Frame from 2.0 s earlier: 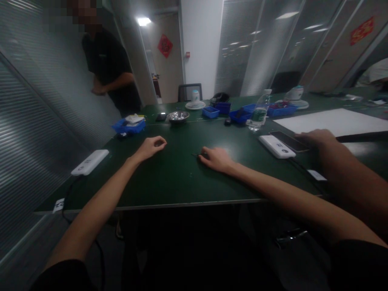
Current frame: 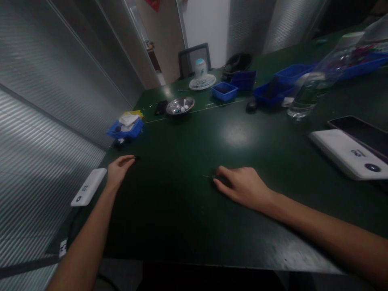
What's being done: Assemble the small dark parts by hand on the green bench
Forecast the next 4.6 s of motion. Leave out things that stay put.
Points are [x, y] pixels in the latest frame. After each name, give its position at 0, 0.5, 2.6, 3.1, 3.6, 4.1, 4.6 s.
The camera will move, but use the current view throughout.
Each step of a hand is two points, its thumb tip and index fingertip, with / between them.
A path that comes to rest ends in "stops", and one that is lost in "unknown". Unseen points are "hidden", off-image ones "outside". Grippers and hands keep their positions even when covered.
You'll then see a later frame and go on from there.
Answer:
small black plastic part: [137, 158] [135, 159] [139, 163] [199, 183] [201, 184] [203, 186] [205, 187]
small dark part with thin metal shaft: [215, 178] [214, 186] hidden [216, 186] [217, 185] stops
left hand: [134, 160]/[132, 157] [134, 162]/[133, 158] [139, 167]/[138, 159] [195, 187]/[199, 180] [198, 188]/[204, 181] [197, 186]/[201, 185] [200, 188]/[203, 185]
right hand: [216, 182]/[218, 178] [216, 190]/[219, 183] unknown

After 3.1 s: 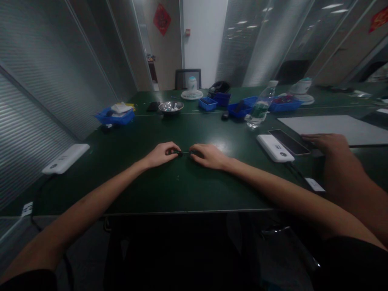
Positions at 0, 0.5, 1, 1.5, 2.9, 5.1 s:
small black plastic part: [179, 154] [181, 153] [182, 153] [184, 154] [185, 156] [113, 142]
small dark part with thin metal shaft: [192, 154] [193, 153] [193, 153] [194, 154] [197, 153] [199, 149]
left hand: [177, 155]/[180, 152] [178, 155]/[183, 151] [179, 152]/[181, 152] [180, 153]/[183, 153] [183, 159]/[186, 151] [113, 141]/[108, 141]
right hand: [193, 156]/[190, 151] [194, 157]/[190, 152] [194, 157]/[190, 153] [195, 158]/[191, 154] [196, 154]/[195, 150] [198, 152]/[199, 149]

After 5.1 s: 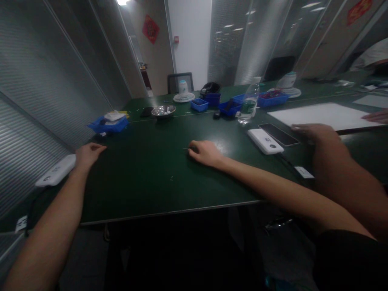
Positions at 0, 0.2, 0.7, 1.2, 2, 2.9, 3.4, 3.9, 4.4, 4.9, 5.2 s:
small black plastic part: [107, 150] [107, 150] [107, 150] [106, 151] [172, 155] [174, 157] stops
small dark part with thin metal shaft: [190, 149] [190, 149] [189, 150] [190, 150] [185, 155] stops
right hand: [189, 151]/[190, 149] [189, 151]/[190, 149] [189, 152]/[190, 150] [189, 152]/[190, 150] [186, 159]/[184, 154] [184, 160]/[182, 155] [183, 161]/[180, 155] [184, 164]/[180, 158] [184, 162]/[181, 157] stops

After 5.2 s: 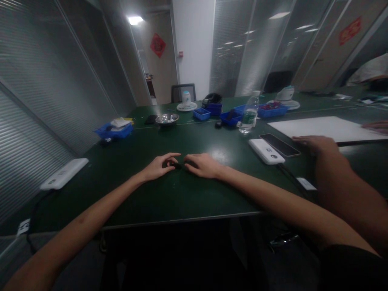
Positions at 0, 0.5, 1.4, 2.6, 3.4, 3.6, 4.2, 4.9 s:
small black plastic part: [178, 166] [177, 166] [178, 166] [111, 154] [110, 155] [127, 152] [174, 166] [177, 167]
left hand: [175, 168]/[180, 155] [175, 167]/[180, 154] [175, 167]/[180, 158] [110, 155]/[109, 153] [110, 156]/[108, 151] [127, 154]/[127, 148] [172, 165]/[176, 156] [175, 167]/[180, 158]

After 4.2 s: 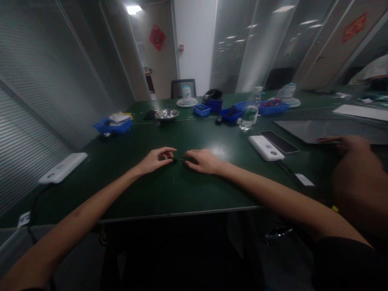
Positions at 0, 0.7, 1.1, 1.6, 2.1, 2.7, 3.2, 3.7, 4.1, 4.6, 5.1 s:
small black plastic part: [175, 160] [178, 161] [177, 162] [170, 160] [125, 146] [125, 146] [125, 145] [124, 147] [124, 146] [124, 146] [175, 159]
left hand: [172, 160]/[176, 151] [175, 162]/[180, 153] [175, 163]/[181, 154] [167, 160]/[171, 157] [129, 148]/[127, 145] [163, 162]/[164, 161] [125, 145]/[123, 144] [124, 146]/[122, 145] unknown

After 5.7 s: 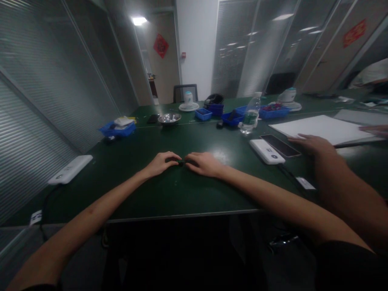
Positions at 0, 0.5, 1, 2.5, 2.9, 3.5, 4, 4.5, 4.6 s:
small black plastic part: [181, 163] [181, 163] [179, 161] [121, 150] [120, 150] [122, 150] [133, 150] [178, 161] [178, 161]
left hand: [178, 163]/[181, 161] [179, 165]/[183, 158] [177, 163]/[179, 160] [122, 152]/[122, 148] [121, 152]/[122, 147] [123, 151]/[124, 149] [135, 150]/[135, 149] [176, 161]/[180, 157] [176, 161]/[180, 156]

